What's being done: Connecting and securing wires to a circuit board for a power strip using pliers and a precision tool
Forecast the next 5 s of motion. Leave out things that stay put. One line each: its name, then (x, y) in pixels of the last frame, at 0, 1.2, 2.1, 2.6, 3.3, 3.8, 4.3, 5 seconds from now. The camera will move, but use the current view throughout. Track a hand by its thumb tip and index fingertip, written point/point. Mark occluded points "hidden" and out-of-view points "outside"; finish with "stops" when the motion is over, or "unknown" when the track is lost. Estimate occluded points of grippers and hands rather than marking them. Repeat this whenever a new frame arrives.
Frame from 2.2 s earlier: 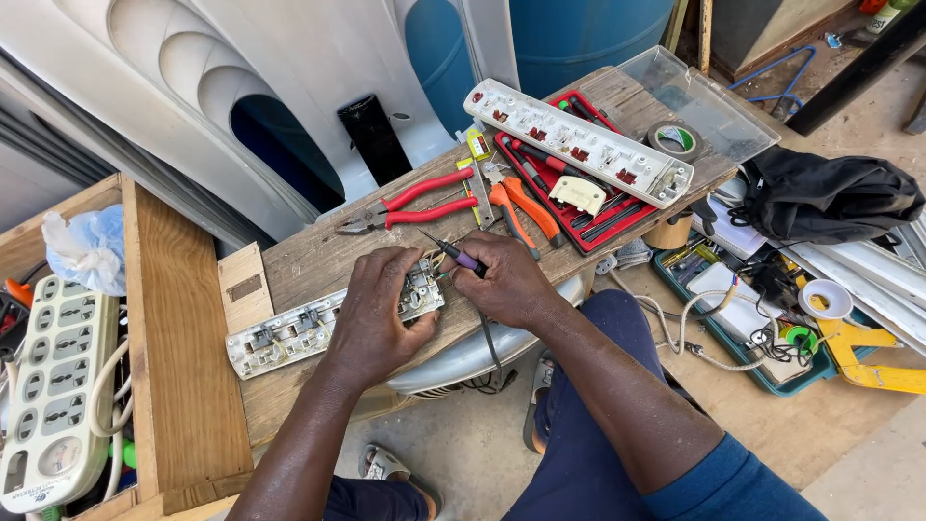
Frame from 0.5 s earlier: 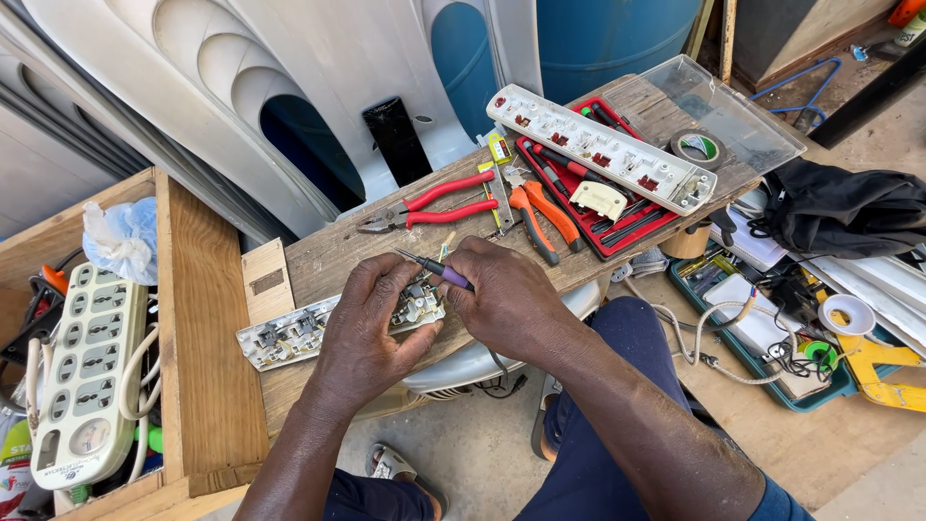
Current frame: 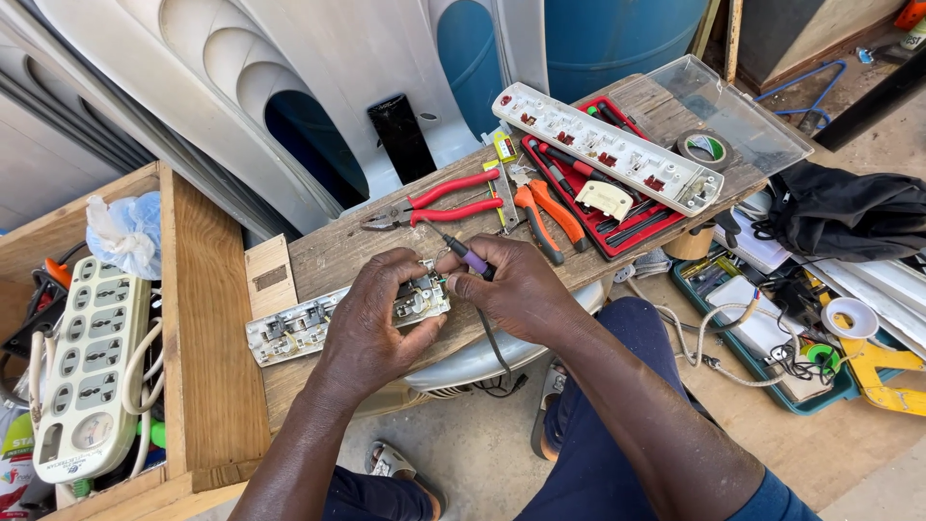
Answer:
opened power strip base with circuitry: (342, 318) (335, 322) (360, 298) (356, 302) stops
purple and black precision screwdriver: (467, 256) (485, 242) (468, 278) (458, 272) (457, 272) (453, 269) (453, 266) (453, 277)
black power cord with stripped wires: (491, 340) (482, 331) (495, 366) (494, 390) (492, 389) (488, 392) (486, 401) (479, 405)
left hand: (440, 315)/(426, 262) (440, 293)/(444, 267) (433, 240)/(440, 245) (434, 239)/(436, 245) (432, 240)/(437, 247) (431, 238)/(440, 245) (432, 237)/(435, 241) (431, 236)/(434, 239)
right hand: (451, 278)/(443, 272) (466, 254)/(462, 245) (475, 288)/(472, 280) (466, 283)/(465, 279) (465, 281)/(464, 279) (462, 281)/(462, 279) (458, 277)/(464, 284) (460, 286)/(462, 269)

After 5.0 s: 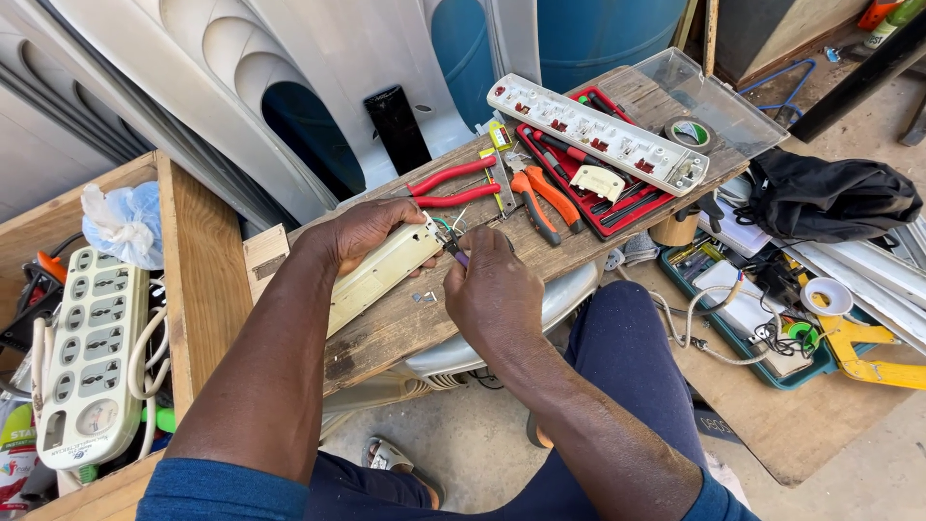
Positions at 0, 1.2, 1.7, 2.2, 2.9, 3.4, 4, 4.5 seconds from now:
opened power strip base with circuitry: (360, 287) (361, 288) (359, 296) (360, 316) (361, 297) (361, 292) (325, 310) (323, 326)
purple and black precision screwdriver: (459, 256) (452, 250) (486, 247) (484, 233) (489, 244) (480, 247) (430, 263) (420, 273)
black power cord with stripped wires: (486, 379) (488, 381) (486, 314) (494, 311) (492, 313) (505, 315) (495, 360) (489, 365)
left hand: (435, 217)/(437, 222) (435, 220)/(441, 223) (417, 222)/(418, 222) (456, 277)/(446, 249) (451, 293)/(445, 266) (447, 286)/(439, 234) (406, 309)/(373, 251) (408, 321)/(375, 274)
right hand: (465, 264)/(467, 248) (464, 260)/(458, 256) (501, 256)/(487, 231) (472, 253)/(470, 245) (475, 263)/(474, 273) (471, 264)/(462, 263) (427, 275)/(436, 287) (425, 293)/(441, 305)

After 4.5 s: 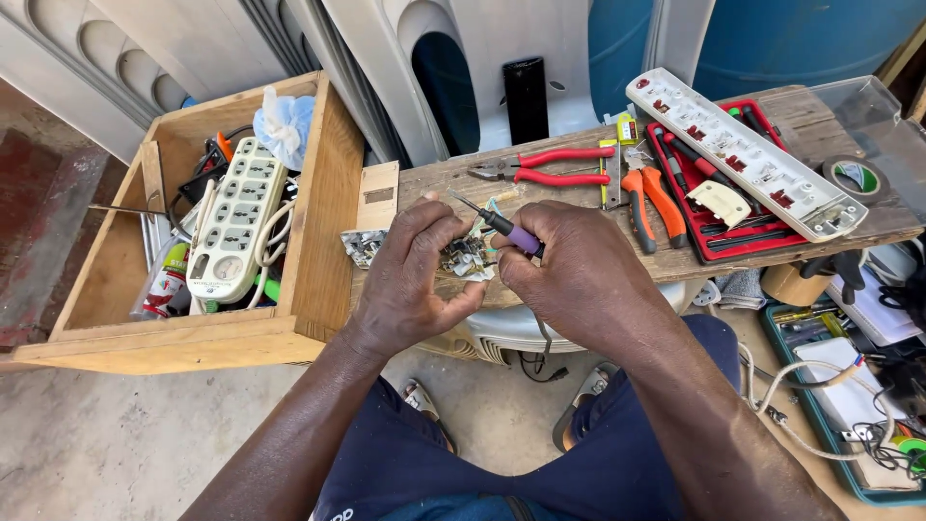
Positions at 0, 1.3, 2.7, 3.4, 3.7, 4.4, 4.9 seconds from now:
opened power strip base with circuitry: (414, 252) (417, 248) (433, 241) (444, 242) stops
purple and black precision screwdriver: (511, 232) (524, 216) (568, 214) (588, 213) (577, 217) stops
black power cord with stripped wires: (546, 336) (549, 323) (547, 304) (568, 297) (571, 304) stops
left hand: (484, 273)/(471, 220) (490, 275)/(486, 226) (501, 267)/(499, 225) (539, 229)/(535, 226) (535, 236)/(531, 241) (535, 232)/(533, 239) (545, 249)/(527, 254)
right hand: (509, 251)/(520, 266) (503, 243)/(501, 231) (532, 232)/(523, 218) (552, 225)/(554, 207) (553, 236)/(550, 219) stops

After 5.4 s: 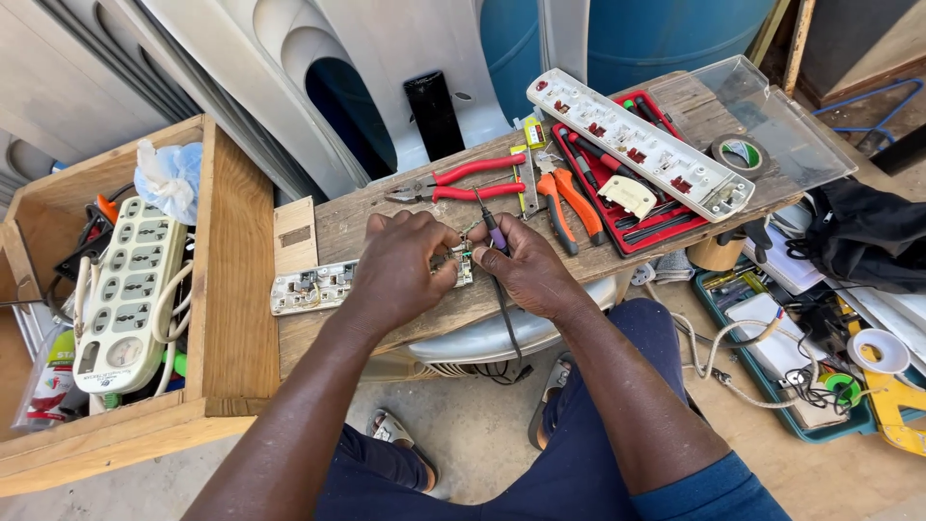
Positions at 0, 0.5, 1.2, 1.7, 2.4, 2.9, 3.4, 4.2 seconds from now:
left hand: (452, 262)/(455, 252) (455, 252)/(456, 255) (450, 254)/(447, 263) (454, 260)/(450, 255) (450, 245)/(448, 262) (458, 288)/(457, 249) (469, 291)/(468, 235) (470, 298)/(468, 243)
right hand: (478, 250)/(472, 237) (465, 259)/(465, 244) (462, 255)/(466, 256) (464, 249)/(462, 252) (472, 246)/(470, 252) (477, 252)/(480, 256) (491, 247)/(502, 259) (488, 256)/(502, 264)

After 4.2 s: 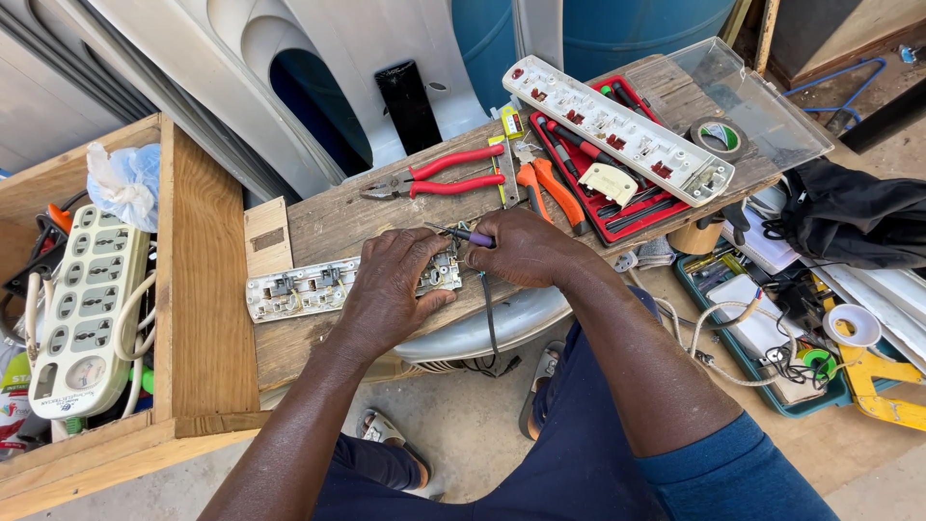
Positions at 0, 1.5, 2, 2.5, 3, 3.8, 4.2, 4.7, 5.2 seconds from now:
purple and black precision screwdriver: (472, 237) (455, 243) (456, 243) (458, 239) (493, 223) (465, 251) (482, 234) (476, 235) (485, 231)
left hand: (454, 297)/(449, 239) (455, 294)/(443, 264) (453, 290)/(443, 265) (451, 281)/(443, 257) (449, 271)/(449, 260) (451, 265)/(447, 257) (444, 235)/(450, 237) (445, 228)/(449, 237) (439, 218)/(453, 223)
right hand: (471, 252)/(486, 259) (456, 254)/(470, 257) (457, 255)/(466, 258) (455, 253)/(466, 256) (479, 231)/(487, 237) (465, 256)/(470, 258) (460, 261)/(466, 236) (473, 246)/(468, 240) (468, 236)/(472, 215)

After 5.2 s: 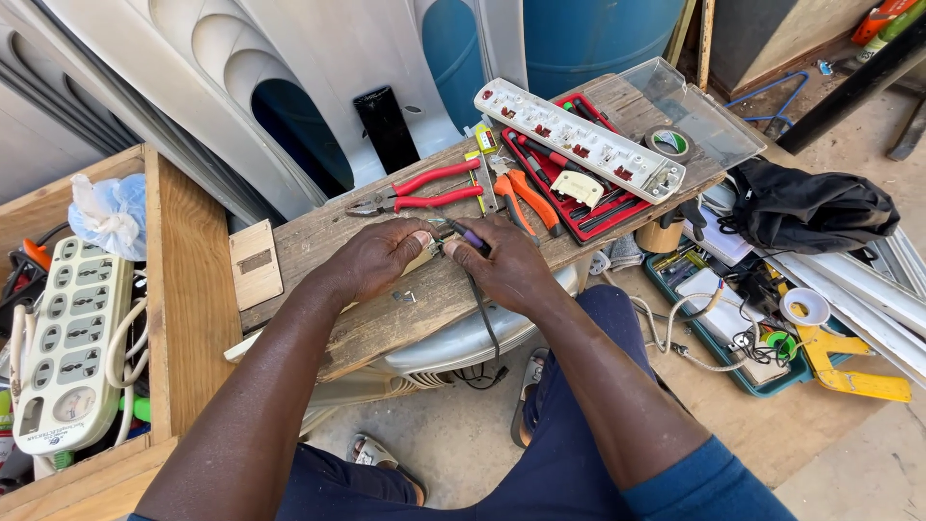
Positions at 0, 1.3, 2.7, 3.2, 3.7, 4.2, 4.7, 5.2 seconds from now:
purple and black precision screwdriver: (469, 237) (464, 271) (455, 271) (450, 267) (453, 268) (451, 265) stops
black power cord with stripped wires: (485, 317) (484, 371) (477, 374) stops
left hand: (425, 227)/(437, 232) (414, 223)/(430, 228) (417, 229)/(421, 243) (415, 227)/(421, 239) (429, 250)/(425, 248) (423, 251)/(418, 241) stops
right hand: (453, 242)/(455, 224) (469, 282)/(460, 267) (457, 280)/(456, 272) (455, 279)/(453, 272) (457, 279)/(458, 267) (456, 277)/(456, 270) (454, 279)/(453, 270) (451, 271)/(456, 271)

